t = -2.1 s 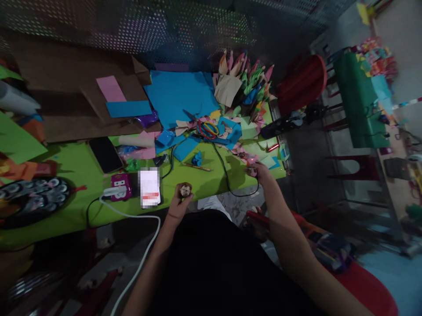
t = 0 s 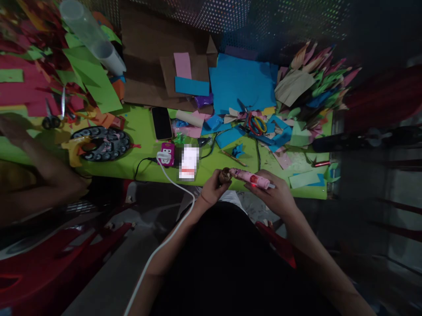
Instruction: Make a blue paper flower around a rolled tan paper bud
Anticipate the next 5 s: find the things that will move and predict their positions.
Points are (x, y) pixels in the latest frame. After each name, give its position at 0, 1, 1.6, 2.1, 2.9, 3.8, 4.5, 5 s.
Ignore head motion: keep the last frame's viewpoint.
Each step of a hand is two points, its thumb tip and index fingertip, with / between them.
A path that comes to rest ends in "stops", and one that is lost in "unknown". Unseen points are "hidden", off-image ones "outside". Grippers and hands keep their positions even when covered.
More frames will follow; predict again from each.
pink hot glue gun: (255, 180) (258, 183) (257, 181) (257, 183) (257, 183) (277, 163) (292, 163) (292, 164)
rolled tan paper bud: (225, 176) (225, 176) (223, 175) (223, 175) (223, 176) (217, 173) (210, 172) (209, 171)
left hand: (231, 183)/(226, 178) (229, 182)/(224, 178) (226, 180)/(222, 175) (224, 180)/(221, 174) (225, 180)/(222, 175) (221, 179)/(216, 173) (217, 175)/(212, 169) (216, 174)/(211, 167)
right hand: (247, 183)/(252, 186) (250, 186)/(257, 189) (250, 184)/(257, 188) (251, 187)/(257, 189) (250, 185)/(256, 188) (271, 168)/(268, 174) (285, 166)/(291, 166) (235, 152)/(239, 151)

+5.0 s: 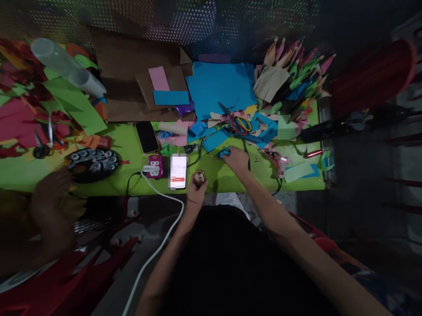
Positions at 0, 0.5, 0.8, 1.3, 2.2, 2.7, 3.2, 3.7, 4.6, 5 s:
rolled tan paper bud: (199, 178) (204, 176) (207, 175) (210, 183) (215, 187) (215, 188) (215, 188) (214, 187) hidden hidden
curled blue paper petals: (224, 154) (223, 166) (221, 172) (224, 180) (224, 195) (223, 197) (224, 194) (223, 191) (218, 186) (213, 184)
right hand: (224, 154)/(228, 153) (225, 172)/(227, 169) (223, 179)/(223, 174) (223, 180)/(222, 176) (236, 190)/(228, 190) (233, 190)/(225, 190) (230, 189)/(220, 188) (228, 183)/(218, 183) (222, 182)/(215, 177) (224, 190)/(221, 188)

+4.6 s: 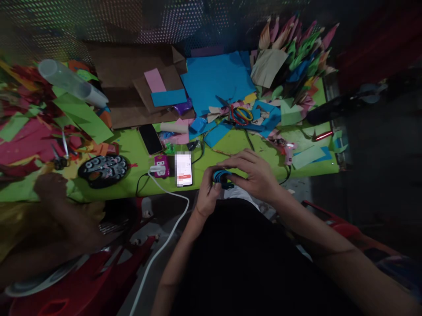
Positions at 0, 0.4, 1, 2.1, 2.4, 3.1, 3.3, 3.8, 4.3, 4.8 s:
curled blue paper petals: (221, 177) (217, 176) (215, 175) (213, 173) (214, 175) (218, 180) (218, 181) (219, 181) (219, 182) (213, 178)
left hand: (218, 184)/(221, 170) (213, 181)/(218, 169) (212, 179)/(216, 169) (208, 178)/(213, 167) (213, 180)/(212, 168) (220, 186)/(212, 170) (220, 188)/(212, 170) (222, 190)/(213, 171) (223, 191)/(214, 171) (212, 186)/(209, 169)
right hand: (225, 173)/(217, 168) (228, 180)/(225, 179) (226, 177)/(224, 175) (228, 172)/(223, 174) (228, 173)/(227, 174) (231, 181)/(229, 178) (230, 181)/(229, 178) (228, 180)/(229, 182) (228, 180)/(228, 182) (225, 175)/(224, 179)

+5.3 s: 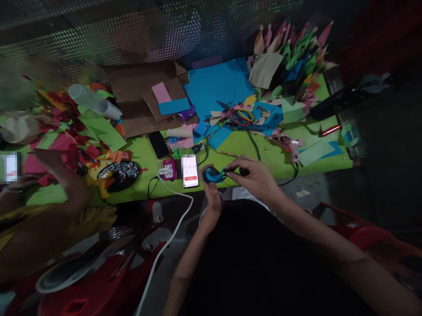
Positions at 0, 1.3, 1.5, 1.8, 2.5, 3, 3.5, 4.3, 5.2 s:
curled blue paper petals: (214, 176) (220, 182) (221, 182) (222, 182) (221, 181) (224, 182) (224, 182) (224, 183) (228, 183)
left hand: (210, 182)/(210, 167) (225, 190)/(214, 171) (226, 190)/(215, 171) (226, 190)/(216, 171) (226, 188)/(216, 170) (229, 189)/(217, 170) (229, 189)/(218, 170) (228, 190)/(218, 172) (232, 193)/(222, 171)
right hand: (227, 172)/(224, 172) (226, 177)/(225, 177) (228, 175)/(223, 176) (228, 176)/(223, 176) (229, 174)/(227, 180) (226, 180)/(230, 179) (232, 180)/(223, 176) (232, 179)/(221, 175) (235, 177)/(224, 177)

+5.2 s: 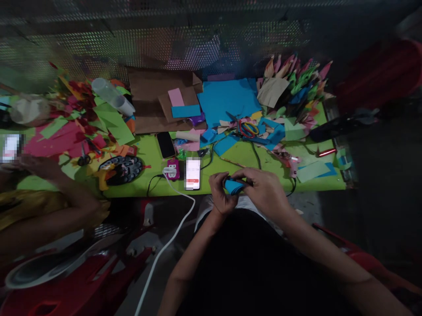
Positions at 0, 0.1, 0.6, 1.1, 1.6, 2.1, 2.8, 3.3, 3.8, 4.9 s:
curled blue paper petals: (233, 186) (234, 186) (235, 186) (239, 189) (238, 188) (234, 186) (234, 189) (231, 191) (230, 195) (233, 167)
left hand: (237, 195)/(228, 175) (237, 196)/(228, 175) (237, 196)/(230, 177) (242, 200)/(234, 179) (240, 200)/(233, 176) (235, 198)/(228, 176) (236, 203)/(228, 177) (235, 205)/(221, 179) (235, 208)/(221, 183) (228, 171)/(227, 157)
right hand: (241, 181)/(230, 180) (241, 180)/(230, 180) (245, 179)/(232, 182) (242, 180)/(226, 183) (235, 176)/(233, 179) (232, 175)/(231, 183) (227, 177)/(226, 181) (224, 180)/(223, 185) (222, 186)/(225, 191) (248, 155)/(242, 157)

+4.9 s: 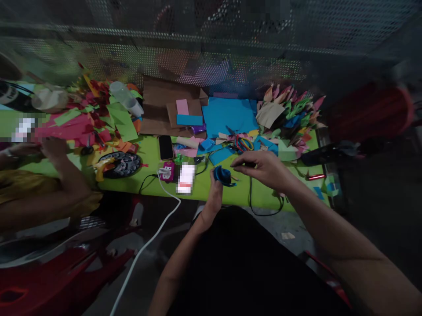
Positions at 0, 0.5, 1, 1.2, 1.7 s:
curled blue paper petals: (223, 176) (232, 173) (226, 168) (227, 168) (232, 171)
left hand: (216, 179)/(220, 167) (226, 173)/(227, 165) (221, 167)/(226, 163) (224, 168)/(229, 165) (227, 173)/(229, 167)
right hand: (234, 167)/(229, 168) (237, 175)/(238, 177) (240, 174)/(236, 174) (239, 173)/(235, 175) (248, 173)/(241, 173)

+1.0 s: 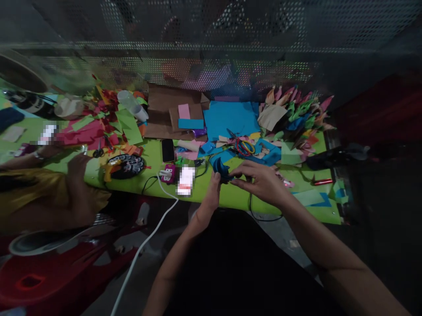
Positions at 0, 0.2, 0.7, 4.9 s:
curled blue paper petals: (222, 171) (223, 171) (229, 174) (226, 184)
left hand: (217, 170)/(223, 166) (220, 172)/(226, 168) (225, 176)/(227, 170) (234, 185)/(231, 178)
right hand: (232, 178)/(229, 178) (233, 177)/(229, 178) (242, 177)/(236, 177) unknown

